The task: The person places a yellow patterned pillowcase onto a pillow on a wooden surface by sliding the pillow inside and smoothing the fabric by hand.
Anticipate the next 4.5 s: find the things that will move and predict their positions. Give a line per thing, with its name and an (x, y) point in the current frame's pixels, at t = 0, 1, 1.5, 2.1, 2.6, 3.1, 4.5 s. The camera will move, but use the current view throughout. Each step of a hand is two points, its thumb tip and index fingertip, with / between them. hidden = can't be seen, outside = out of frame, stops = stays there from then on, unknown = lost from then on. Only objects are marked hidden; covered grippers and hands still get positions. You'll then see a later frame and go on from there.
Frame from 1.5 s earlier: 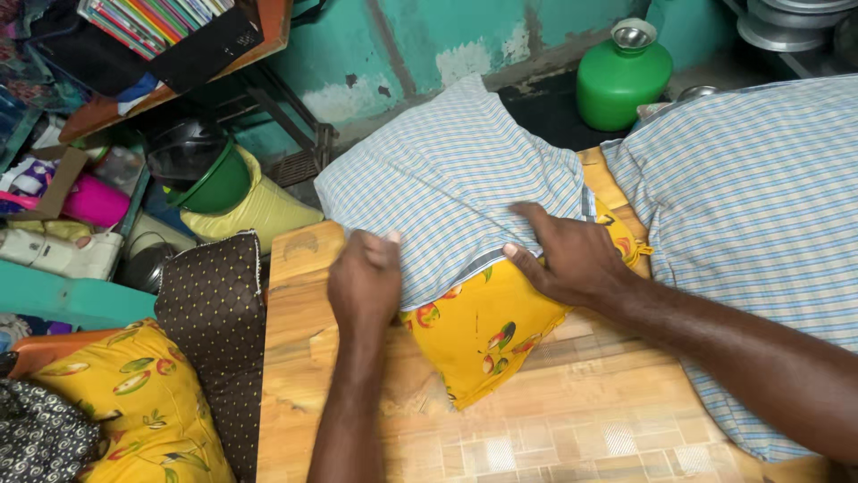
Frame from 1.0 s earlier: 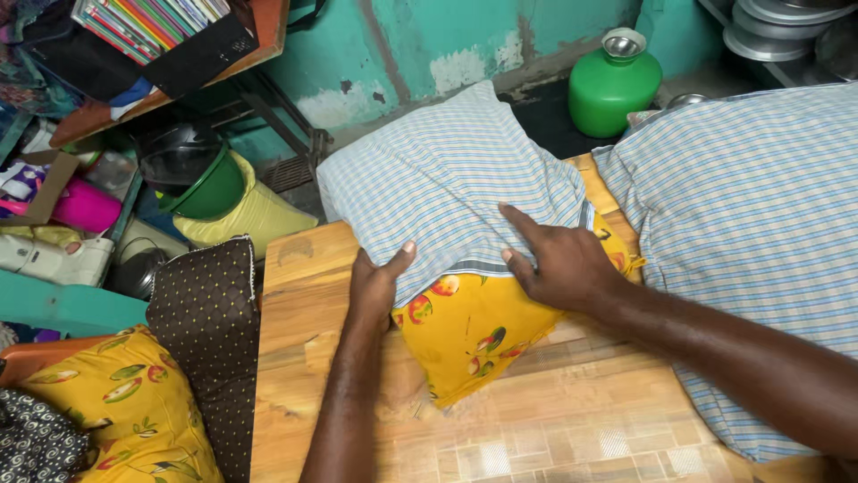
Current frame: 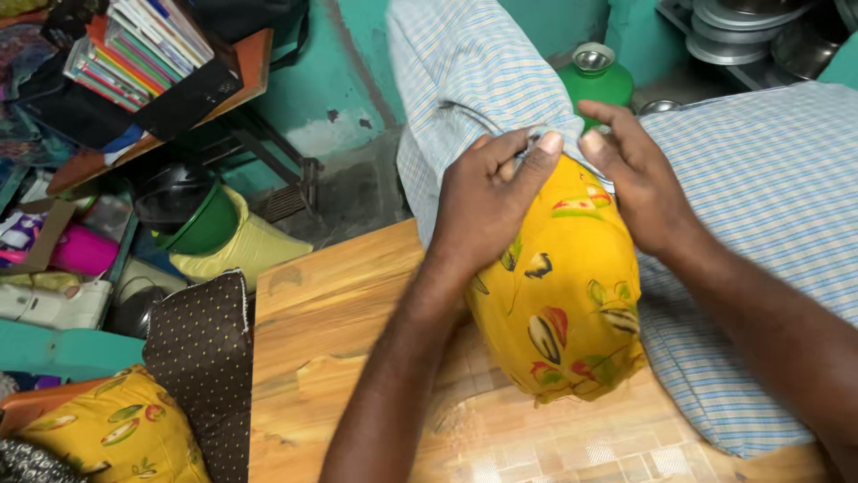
blue striped pillowcase: (469, 101) (411, 166) (403, 229) (421, 226) (431, 232) (438, 208) (481, 246)
yellow floral pillow: (556, 275) (528, 327) (516, 342) (515, 345) (521, 374) (496, 350) (515, 396)
left hand: (557, 150)/(533, 131) (489, 193)/(492, 175) (487, 225)/(484, 215) (474, 279)/(478, 249) (498, 322)/(509, 294) (391, 306)/(404, 273) (373, 182)/(347, 193)
right hand: (589, 140)/(571, 119) (552, 243)/(536, 248) (514, 242)/(528, 199) (549, 220)/(541, 204) (510, 294)/(509, 262) (548, 236)/(532, 207) (574, 162)/(566, 173)

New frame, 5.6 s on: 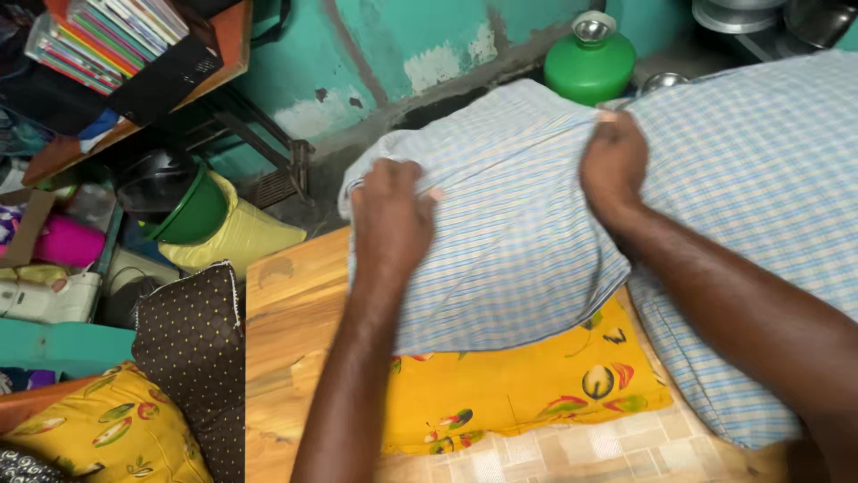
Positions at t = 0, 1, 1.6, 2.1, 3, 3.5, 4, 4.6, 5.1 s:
blue striped pillowcase: (496, 228) (475, 232) (473, 236) (473, 227) (399, 217) (449, 201) (430, 226) (439, 234) (450, 221)
yellow floral pillow: (516, 382) (520, 402) (520, 405) (522, 404) (382, 395) (580, 354) (553, 358) (549, 388) (522, 375)
left hand: (437, 199)/(421, 176) (464, 337)/(458, 328) (432, 360)/(431, 343) (396, 264)/(397, 257) (420, 193)/(370, 156) (580, 191)/(549, 167) (546, 283)/(547, 252) (548, 354)/(539, 292) (417, 304)/(418, 303)
right hand: (595, 120)/(589, 132) (517, 352)/(512, 333) (518, 343)/(508, 330) (479, 343)/(450, 273) (474, 346)/(458, 266) (555, 165)/(539, 160) (516, 203)/(535, 182) (590, 317)/(525, 268) (567, 310)/(522, 237)

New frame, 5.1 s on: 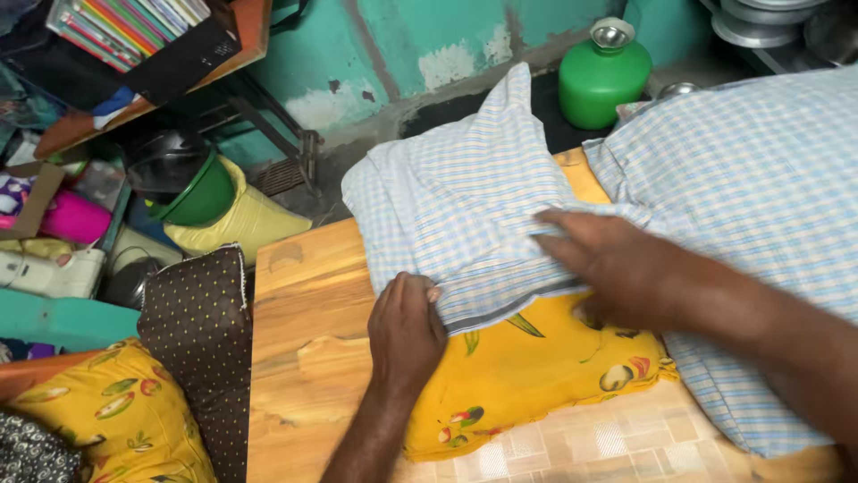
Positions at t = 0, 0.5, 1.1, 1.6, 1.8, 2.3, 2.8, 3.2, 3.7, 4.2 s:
blue striped pillowcase: (463, 215) (451, 248) (444, 181) (469, 175) (464, 171) (463, 174) (450, 188) (449, 196) (437, 206) (456, 201)
yellow floral pillow: (530, 369) (579, 388) (491, 298) (465, 294) (471, 289) (471, 304) (475, 340) (454, 330) (492, 327) (592, 275)
left hand: (427, 295)/(429, 295) (555, 443)/(521, 328) (490, 327)/(426, 251) (457, 272)/(415, 236) (438, 249)/(417, 235) (425, 263)/(423, 258) (510, 309)/(467, 265) (374, 303)/(364, 299) (475, 373)/(455, 334) (432, 318)/(410, 291)
right hand: (577, 307)/(533, 233) (601, 317)/(574, 257) (540, 239)/(518, 219) (502, 284)/(510, 268) (513, 275)/(503, 262) (485, 306)/(500, 271) (514, 263)/(521, 256) (510, 274)/(516, 257) (500, 262)/(523, 245) (505, 337)/(492, 316)

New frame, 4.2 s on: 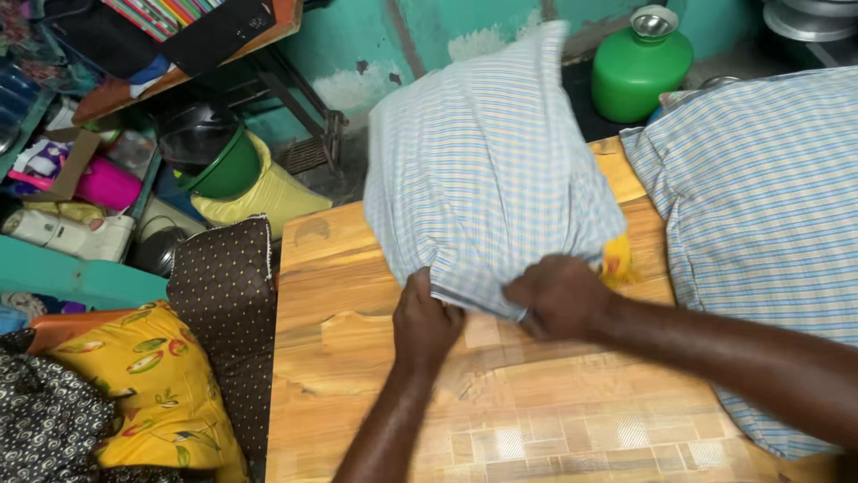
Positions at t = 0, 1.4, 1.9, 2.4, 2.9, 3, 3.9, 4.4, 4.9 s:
blue striped pillowcase: (483, 181) (500, 207) (517, 208) (512, 216) (512, 208) (508, 207) (529, 168) (532, 184) (522, 186)
yellow floral pillow: (617, 262) hidden hidden (476, 367) (480, 368) (474, 365) (618, 342) (603, 320) (475, 344)
left hand: (451, 296)/(431, 268) (499, 327)/(498, 330) (524, 347)/(522, 343) (417, 267)/(399, 264) (471, 291)/(457, 263) (465, 288)/(452, 258) (645, 268)/(614, 239) (578, 293)/(556, 214) (592, 283)/(594, 274)
right hand: (523, 318)/(513, 296) (568, 183)/(602, 163) (610, 155)/(620, 148) (517, 254)/(515, 194) (543, 205)/(592, 152) (541, 205)/(590, 152) (606, 167)/(559, 192) (644, 160)/(646, 143) (630, 320)/(592, 229)

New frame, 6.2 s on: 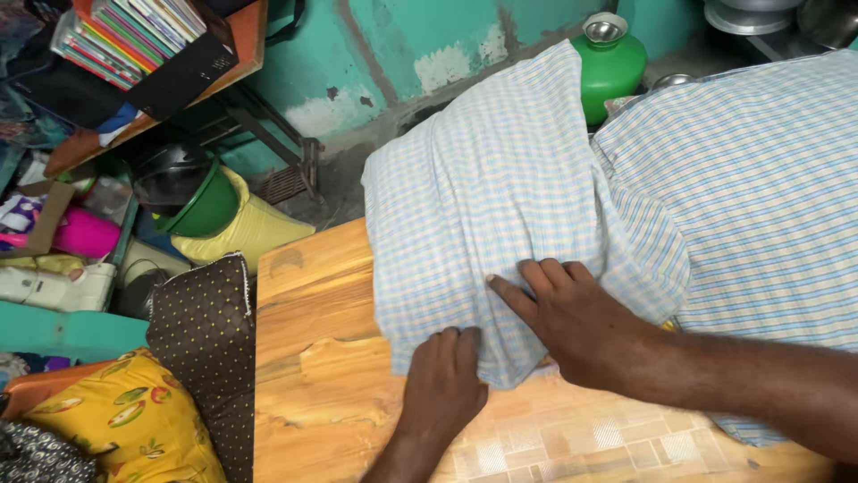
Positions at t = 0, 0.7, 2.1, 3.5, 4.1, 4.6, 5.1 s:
blue striped pillowcase: (509, 215) (502, 204) (518, 197) (487, 219) (486, 235) (488, 318) (492, 313)
yellow floral pillow: (668, 325) (632, 307) (415, 324) (631, 318) hidden hidden hidden
left hand: (473, 370)/(475, 335) (448, 300)/(448, 273) (401, 279)/(391, 263) (470, 225)/(409, 195) (370, 253)/(384, 262) (337, 231)/(334, 239) (388, 189)/(385, 202)
right hand: (550, 357)/(495, 280) (495, 376)/(489, 365) (513, 317)/(507, 278) (542, 254)/(574, 212) (537, 219)/(575, 215) (513, 180)/(521, 160) (467, 146)/(478, 146)

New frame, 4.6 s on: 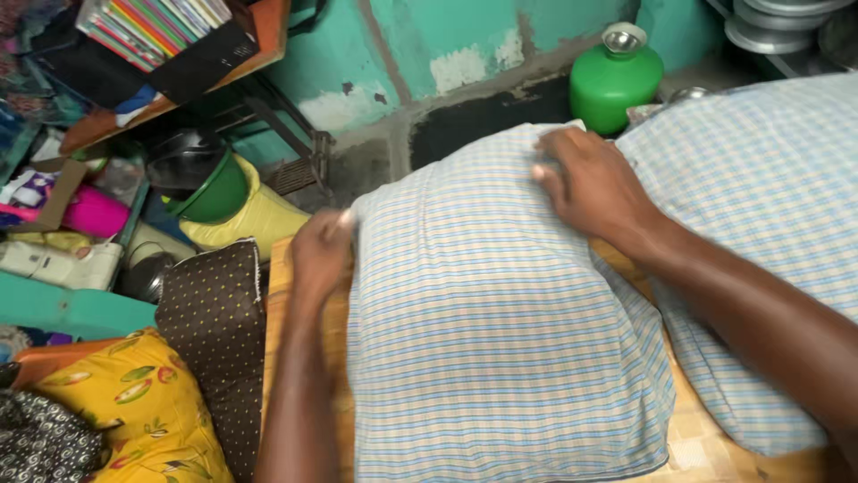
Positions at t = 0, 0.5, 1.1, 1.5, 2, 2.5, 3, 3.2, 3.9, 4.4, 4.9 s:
blue striped pillowcase: (496, 315) (498, 310) (498, 302) (497, 303) (508, 311) (508, 304) (505, 309) (505, 308) (505, 309) (509, 304) (486, 300)
left hand: (348, 221)/(344, 230) (399, 182)/(396, 195) (382, 186)/(387, 205) (369, 184)/(360, 192) (459, 211)/(419, 182) (572, 315)/(527, 246) (399, 234)/(377, 228) (374, 203)/(373, 223) (371, 217)/(358, 217) (576, 359)/(542, 276) (489, 375)/(498, 284)
right hand: (530, 178)/(538, 158) (482, 143)/(492, 143) (506, 119)/(516, 118) (506, 119)/(522, 113) (461, 238)/(460, 181) (490, 207)/(501, 156) (524, 169)/(548, 159) (533, 167)/(544, 168) (535, 162)/(549, 166) (522, 173)/(547, 155) (486, 243)/(488, 207)

